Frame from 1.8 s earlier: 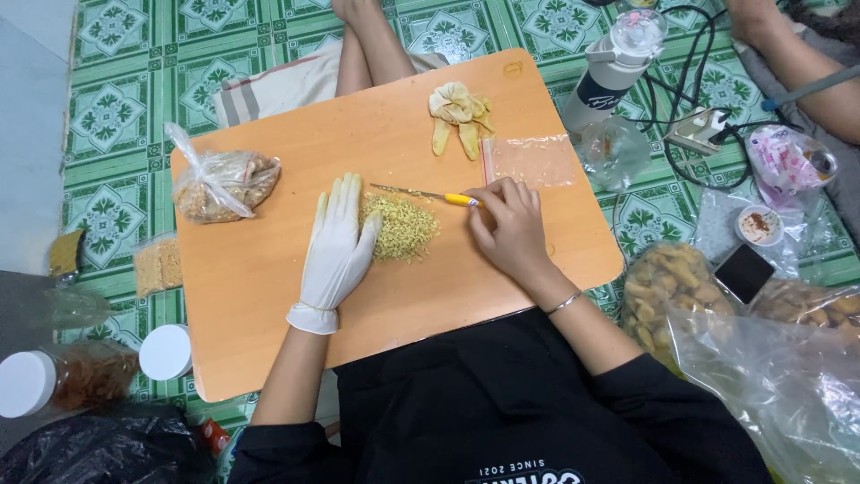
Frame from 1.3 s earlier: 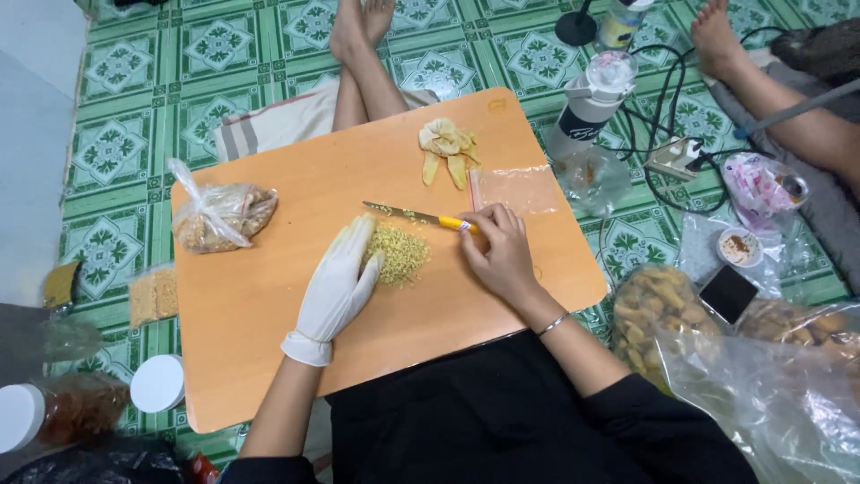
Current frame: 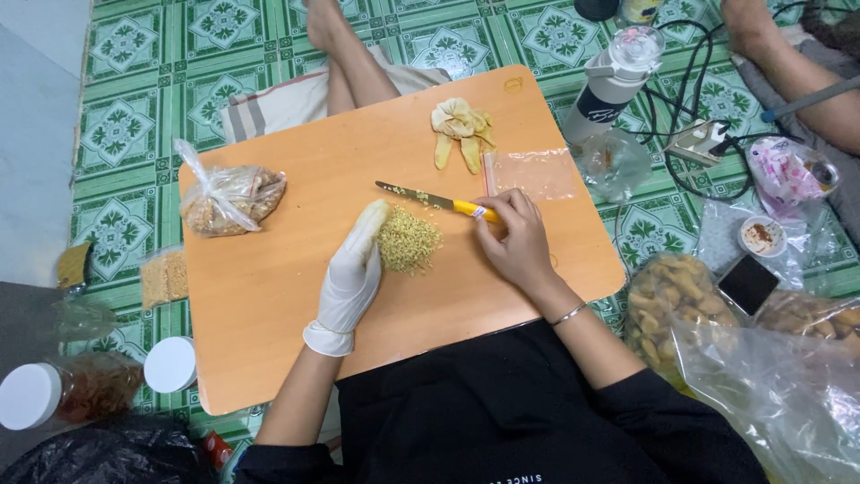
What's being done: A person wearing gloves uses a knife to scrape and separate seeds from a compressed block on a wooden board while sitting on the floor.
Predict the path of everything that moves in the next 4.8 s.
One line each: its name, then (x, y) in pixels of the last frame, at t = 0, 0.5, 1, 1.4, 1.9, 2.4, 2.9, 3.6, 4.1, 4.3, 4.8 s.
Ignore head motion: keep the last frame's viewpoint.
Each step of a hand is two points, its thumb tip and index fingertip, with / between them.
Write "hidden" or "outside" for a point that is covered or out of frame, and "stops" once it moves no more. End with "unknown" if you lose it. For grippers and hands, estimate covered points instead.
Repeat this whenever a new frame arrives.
knife with yellow handle: (450, 204) (436, 214) (439, 211) (437, 215) (430, 229) (440, 240) (466, 248) (473, 250) (437, 251) (435, 251) (459, 256)
left hand: (373, 243)/(387, 207) (390, 238)/(386, 219) (394, 236)/(386, 227) (414, 258)/(405, 213) (426, 269)/(431, 224) (425, 266)/(432, 222) (422, 264)/(423, 212) (418, 266)/(391, 204) (428, 279)/(433, 231) (429, 279)/(436, 231) (425, 272)/(422, 220)
right hand: (479, 220)/(475, 206) (468, 228)/(459, 214) (472, 221)/(460, 211) (468, 223)/(458, 214) (465, 239)/(457, 230) (477, 248)/(467, 239) (509, 254)/(496, 245) (501, 270)/(497, 256) (462, 279)/(453, 270) (460, 278)/(453, 271) (484, 278)/(480, 273)

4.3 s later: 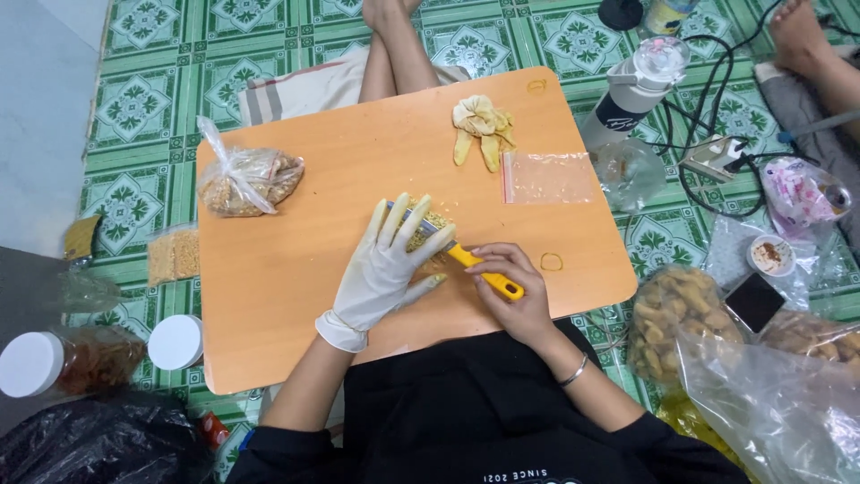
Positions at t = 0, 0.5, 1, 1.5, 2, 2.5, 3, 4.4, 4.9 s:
knife with yellow handle: (451, 247) (476, 254) (501, 183) (478, 186) (476, 216) (497, 234) (498, 240) (496, 229) (496, 229)
left hand: (442, 276)/(453, 228) (439, 268)/(440, 216) (430, 254)/(412, 198) (413, 239)/(425, 216) (407, 235)/(393, 194) (419, 213)/(413, 180) (418, 212)/(419, 184) (398, 205)/(398, 174) (395, 203)/(400, 170)
right hand: (475, 276)/(469, 268) (499, 278)/(495, 272) (526, 204)/(520, 192) (512, 188)/(510, 188) (521, 220)/(509, 210) (516, 265)/(514, 241) (517, 271)/(519, 246) unknown

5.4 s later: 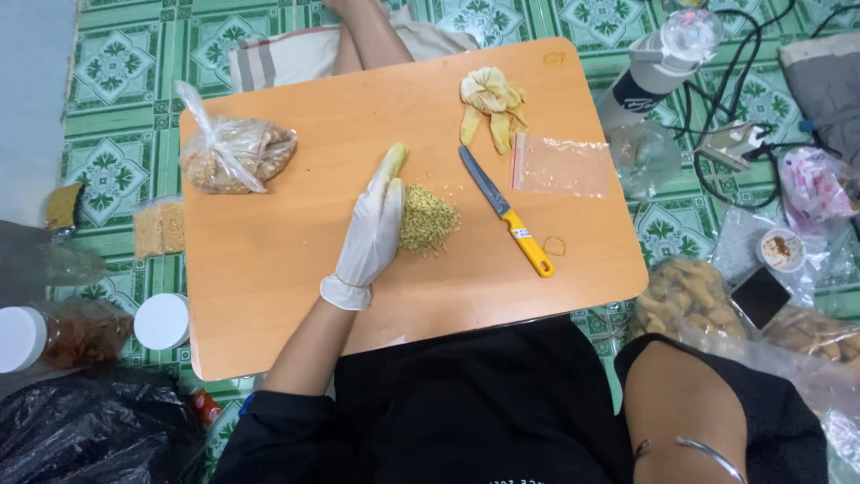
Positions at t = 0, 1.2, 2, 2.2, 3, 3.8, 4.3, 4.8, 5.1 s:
knife with yellow handle: (507, 212) (507, 212) (507, 212) (507, 212) (501, 233) (538, 218) (544, 246) (551, 248) (536, 258)
left hand: (395, 187)/(400, 151) (370, 184)/(385, 154) (348, 211)/(375, 164) (373, 196)/(379, 159) (398, 182)/(406, 154) (363, 163)/(399, 150) stops
right hand: outside (417, 447)/(383, 435) (612, 244)/(623, 281) (613, 251)/(629, 266) (517, 262)/(520, 236) (546, 242)/(545, 224) (550, 261)/(546, 244) (559, 267)/(561, 251) (544, 276)/(549, 261)

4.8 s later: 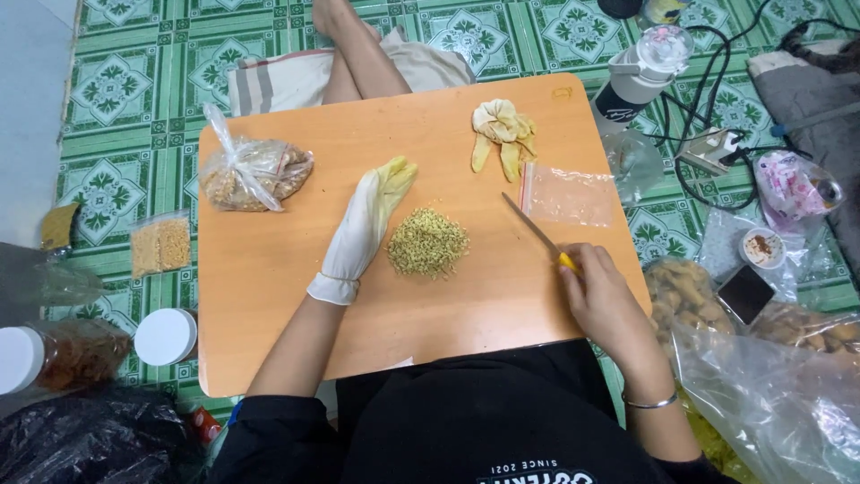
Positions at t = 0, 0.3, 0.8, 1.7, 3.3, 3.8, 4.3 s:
knife with yellow handle: (556, 251) (542, 262) (495, 229) (491, 244) (504, 233) stops
left hand: (366, 173)/(399, 159) (365, 173)/(398, 159) (403, 193)/(414, 166) (432, 213)/(432, 178) (408, 200)/(418, 170) (408, 198)/(417, 167) (405, 200)/(411, 168)
right hand: (562, 270)/(564, 254) (548, 279)/(553, 264) (510, 249)/(503, 232) (514, 266)/(505, 247) (508, 453)/(524, 469) (545, 452)/(548, 452) (525, 445)/(532, 454)

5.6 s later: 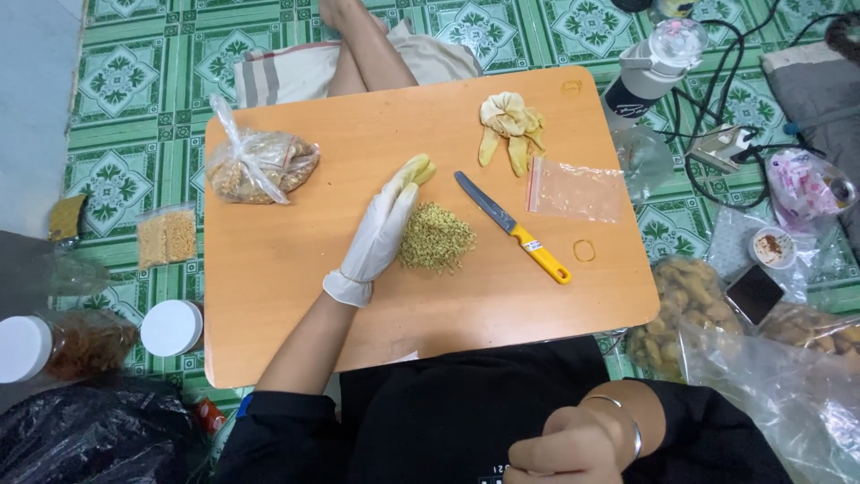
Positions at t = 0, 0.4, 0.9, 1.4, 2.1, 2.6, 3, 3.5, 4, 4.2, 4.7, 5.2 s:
left hand: (411, 186)/(426, 160) (412, 186)/(425, 158) (411, 186)/(425, 158) (414, 187)/(428, 161) (414, 189)/(417, 147) (412, 191)/(410, 147) (416, 195)/(413, 151) stops
right hand: (529, 452)/(535, 476) (536, 453)/(544, 480) (538, 454)/(546, 481) (525, 448)/(537, 474) (525, 456)/outside (519, 459)/outside (503, 449)/(512, 474) (496, 460)/(506, 481) (502, 461)/(512, 483) (498, 463)/outside (494, 458)/(517, 483) (498, 478)/outside

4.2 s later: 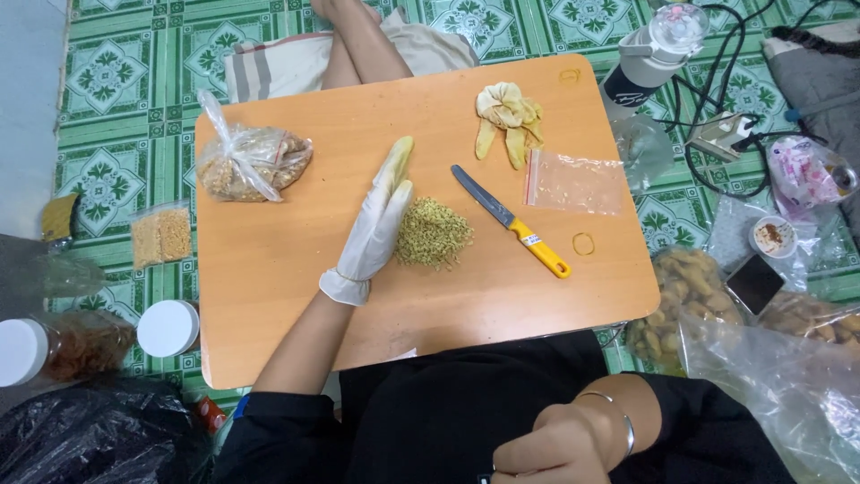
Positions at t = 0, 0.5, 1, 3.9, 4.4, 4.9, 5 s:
right hand: (497, 463)/outside (492, 458)/(515, 483) (496, 477)/outside unknown

